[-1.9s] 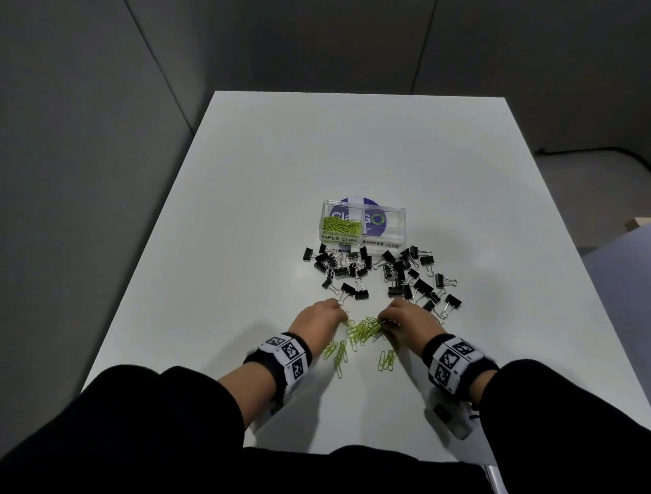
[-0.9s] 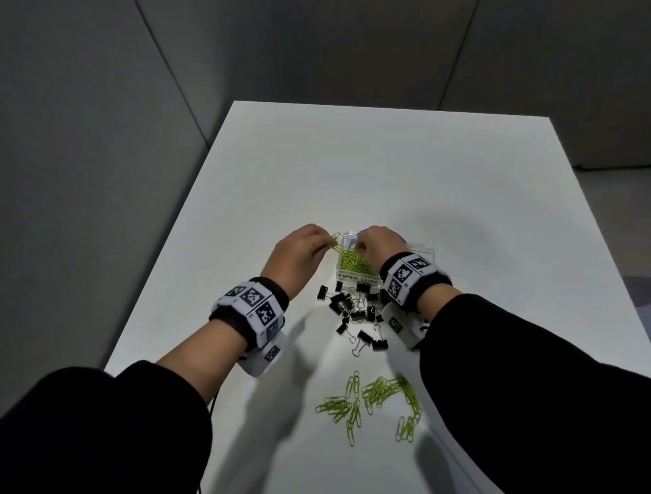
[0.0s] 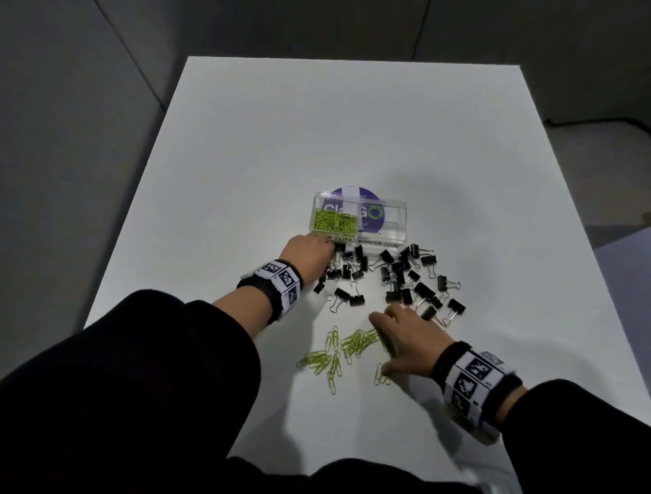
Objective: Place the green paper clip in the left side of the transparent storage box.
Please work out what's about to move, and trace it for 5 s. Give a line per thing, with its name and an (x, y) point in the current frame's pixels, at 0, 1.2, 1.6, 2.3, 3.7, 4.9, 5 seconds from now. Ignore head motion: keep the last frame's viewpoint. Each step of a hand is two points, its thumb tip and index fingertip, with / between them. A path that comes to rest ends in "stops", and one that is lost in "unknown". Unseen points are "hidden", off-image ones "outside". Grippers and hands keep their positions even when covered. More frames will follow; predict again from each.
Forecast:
bunch of green paper clips: hidden hidden hidden hidden (339, 323) (347, 220) (348, 223)
left hand: (328, 252)/(327, 252) (322, 345)/(328, 342) (344, 384)/(349, 318) (335, 363)/(348, 315) (339, 322)/(342, 311) (342, 214)/(351, 208) (340, 232)/(347, 229)
right hand: (377, 369)/(369, 317) (407, 373)/(411, 357) (374, 383)/(380, 328) (355, 374)/(371, 327) (376, 320)/(373, 315) (382, 303)/(377, 295) (380, 315)/(376, 306)

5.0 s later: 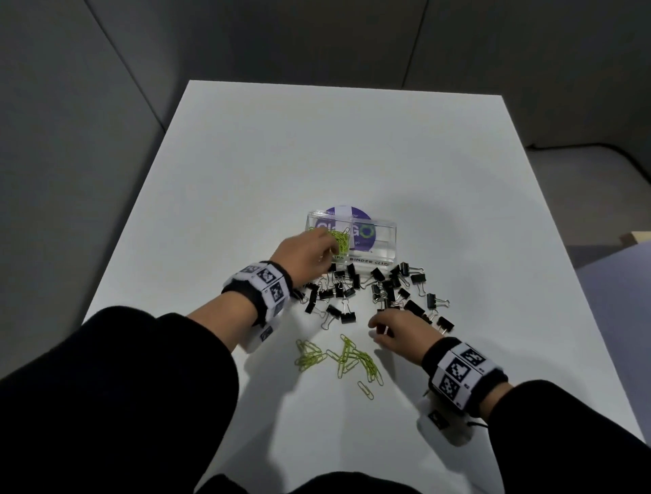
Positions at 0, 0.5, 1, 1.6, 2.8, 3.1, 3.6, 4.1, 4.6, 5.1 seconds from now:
left hand: (333, 250)/(339, 247) (313, 372)/(318, 332) (312, 349)/(310, 340) (312, 330)/(314, 326) (316, 332)/(317, 334) (309, 332)/(311, 341) (328, 330)/(308, 346) (319, 324)/(322, 334) (314, 356)/(315, 355) (304, 363)/(307, 349)
right hand: (370, 332)/(367, 322) (353, 382)/(366, 349) (370, 351)/(369, 345) (382, 326)/(376, 321) (347, 377)/(359, 344) (337, 372)/(345, 325) (346, 341)/(353, 334) (371, 326)/(370, 324) (391, 344)/(381, 355) (382, 339)/(394, 359)

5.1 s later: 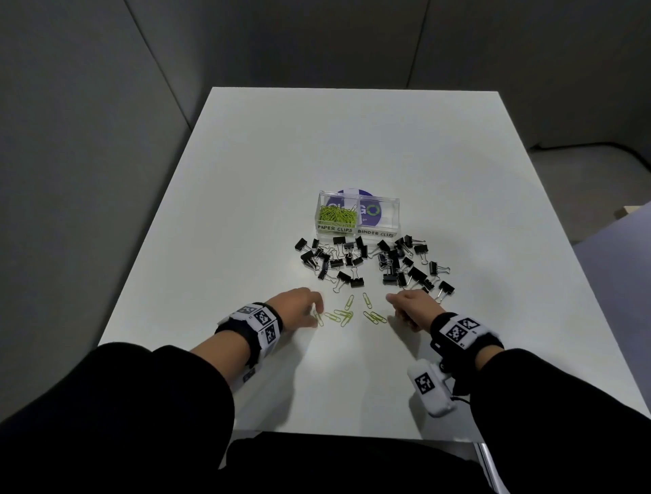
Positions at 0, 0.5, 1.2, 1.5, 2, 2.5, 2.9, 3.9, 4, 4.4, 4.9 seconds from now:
green paper clip: (367, 300) (367, 300) (367, 300) (367, 300) (367, 300) (367, 300) (365, 301) (413, 331) (415, 330) (417, 325) (417, 323)
left hand: (318, 321)/(320, 311) (323, 300)/(330, 300) (346, 318)/(334, 303) (349, 312)/(339, 304) (333, 293)/(335, 292) (326, 290)/(315, 306) (327, 329)/(331, 316) (337, 292)/(336, 292) (338, 294)/(335, 292) (340, 287)/(338, 293) (350, 284)/(344, 291)
right hand: (388, 298)/(399, 312) (394, 301)/(385, 310) (373, 312)/(377, 314) (374, 306)/(376, 310) (395, 289)/(387, 296) (378, 282)/(382, 297) (370, 300)/(373, 304) (414, 335)/(430, 335) (418, 336)/(427, 338) (419, 327)/(421, 324) (423, 323)/(427, 327)

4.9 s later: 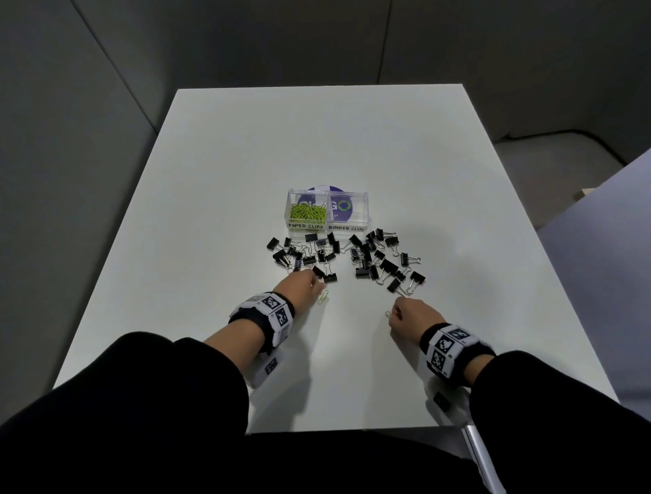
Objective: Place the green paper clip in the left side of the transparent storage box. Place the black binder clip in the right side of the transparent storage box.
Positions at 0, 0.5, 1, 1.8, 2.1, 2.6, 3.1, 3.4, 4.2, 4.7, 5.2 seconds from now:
green paper clip: (389, 314) (354, 266) (321, 219) hidden hidden hidden hidden hidden hidden hidden hidden
pile of black binder clips: (346, 258) (346, 258) (346, 258) (346, 258) (346, 258) (337, 261) (342, 267) stops
small bunch of black binder clips: hidden hidden hidden hidden hidden hidden hidden hidden (302, 281) (299, 269) (331, 199)
black binder clip: hidden hidden hidden hidden hidden hidden hidden hidden (368, 283) (369, 252) (353, 218)
left hand: (321, 280)/(317, 287) (310, 290)/(304, 290) (303, 297)/(297, 292) (325, 215)/(320, 212) (292, 202)/(291, 189) (311, 281)/(303, 250) (305, 295)/(303, 264) (310, 298)/(303, 266) (309, 292)/(303, 289) (310, 272)/(304, 272) (339, 202)/(337, 197)
right hand: (395, 313)/(399, 317) (379, 293)/(380, 298) (325, 221)/(318, 223) (377, 201)/(370, 191) (400, 240)/(409, 224) (366, 274)/(376, 250) (379, 310)/(390, 270) (372, 309)/(384, 272) (371, 287)/(372, 278) (367, 250)/(366, 253) (370, 191)/(361, 190)

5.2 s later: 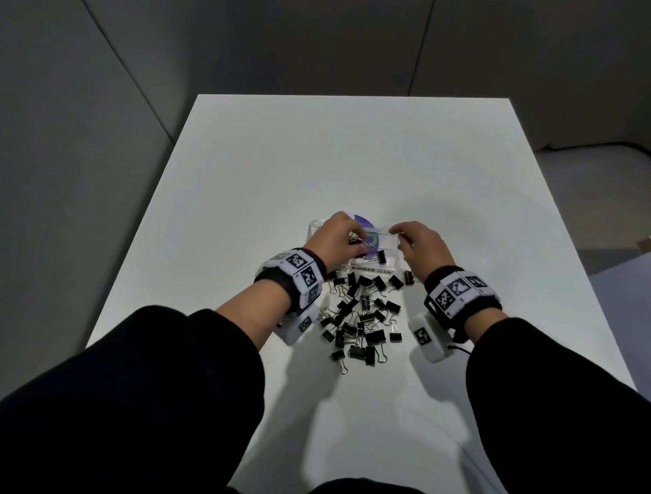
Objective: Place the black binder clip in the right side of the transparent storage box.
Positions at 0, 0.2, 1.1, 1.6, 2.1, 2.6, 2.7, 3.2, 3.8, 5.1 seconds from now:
pile of black binder clips: (362, 316) (362, 316) (362, 323) (363, 328) (357, 326) (353, 322) (352, 322) (349, 323) (354, 326) (354, 326)
small bunch of black binder clips: (356, 238) (376, 245) (359, 254) (359, 254) (359, 254) (359, 254) (359, 254) (359, 254) (359, 254) hidden
handful of black binder clips: hidden hidden hidden hidden hidden hidden hidden (338, 320) (332, 313) (363, 252)
handful of black binder clips: hidden hidden hidden hidden hidden hidden hidden (361, 321) (382, 319) (379, 254)
left hand: (365, 246)/(363, 238) (383, 253)/(383, 237) (333, 337)/(338, 294) (331, 356)/(338, 299) (330, 352)/(338, 311) (331, 332)/(341, 311) (331, 328)/(343, 309) (337, 330)/(343, 312) (334, 318)/(344, 310) (365, 274)/(369, 275)
right hand: (402, 235)/(390, 230) (433, 257)/(422, 245) (408, 312)/(415, 285) (385, 368)/(406, 305) (369, 360)/(380, 301) (363, 343)/(368, 312) (363, 342)/(368, 313) (360, 340)/(358, 308) (379, 319)/(374, 308) (383, 302)/(373, 282)

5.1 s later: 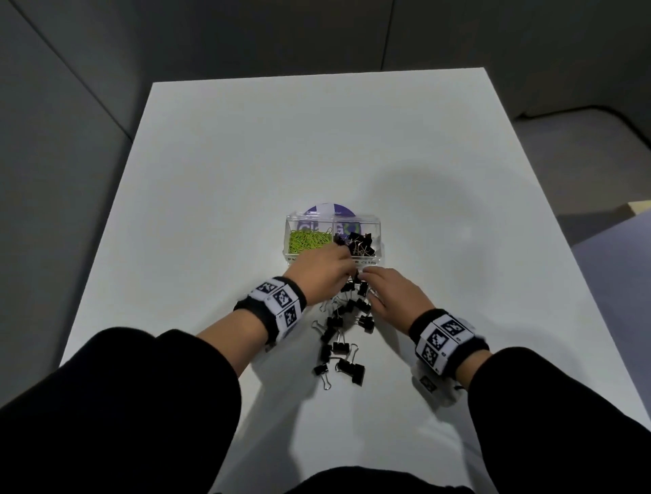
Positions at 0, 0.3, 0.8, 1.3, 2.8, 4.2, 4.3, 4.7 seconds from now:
pile of black binder clips: (345, 324) (342, 319) (348, 343) (344, 336) (348, 324) (344, 327) (344, 327) (344, 333)
handful of black binder clips: hidden hidden hidden (329, 324) (315, 310) (346, 244) stops
handful of black binder clips: hidden hidden hidden (362, 324) (379, 309) (367, 243) stops
left hand: (349, 267)/(353, 267) (340, 304)/(344, 275) (330, 375)/(332, 303) (333, 369)/(336, 299) (322, 323)/(320, 314) (326, 299)/(354, 280) (323, 304)/(347, 281) (327, 348)/(333, 294)
right hand: (370, 294)/(359, 273) (355, 304)/(349, 273) (371, 370)/(367, 296) (359, 360)/(353, 302) (379, 307)/(374, 305) (357, 339)/(351, 298) (371, 362)/(359, 316) (360, 348)/(360, 295)

